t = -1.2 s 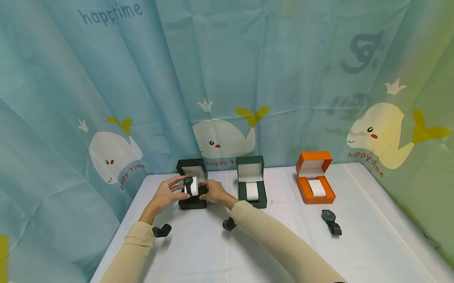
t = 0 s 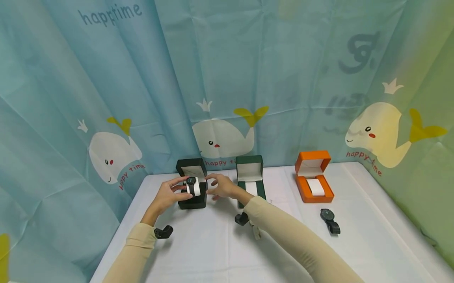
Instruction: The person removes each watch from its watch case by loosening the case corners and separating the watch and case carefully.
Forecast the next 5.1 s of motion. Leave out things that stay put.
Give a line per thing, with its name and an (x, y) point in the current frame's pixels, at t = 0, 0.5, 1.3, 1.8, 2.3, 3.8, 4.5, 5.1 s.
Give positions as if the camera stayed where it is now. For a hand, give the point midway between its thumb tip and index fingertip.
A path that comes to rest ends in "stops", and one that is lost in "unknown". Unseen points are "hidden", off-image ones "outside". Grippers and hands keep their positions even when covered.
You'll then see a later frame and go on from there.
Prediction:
black wristwatch: (191, 182) (193, 181) (202, 182) (204, 182) (204, 182) (210, 182) (211, 183) (215, 181)
white watch cushion: (194, 186) (195, 186) (203, 185) (204, 186) stops
left hand: (189, 186) (191, 186) (199, 187) (201, 187) (202, 188) (204, 188) (204, 188) (199, 189)

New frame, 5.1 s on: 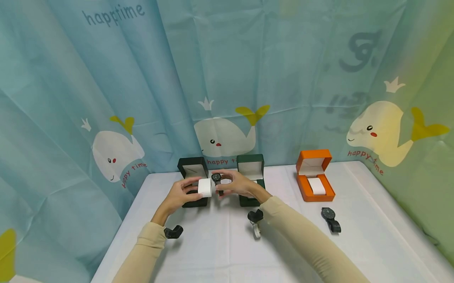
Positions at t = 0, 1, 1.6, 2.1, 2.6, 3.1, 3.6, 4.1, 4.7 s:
black wristwatch: (216, 179) (217, 181) (215, 182) (210, 185) (205, 189) (201, 193) (199, 197) (195, 205) (193, 210)
white watch cushion: (205, 187) (200, 186) (197, 185) stops
left hand: (201, 187) (196, 186) (194, 184) (193, 184) stops
right hand: (214, 181) (215, 183) (213, 186) (208, 189) (202, 194) (198, 198) (194, 202) (191, 209) (189, 214)

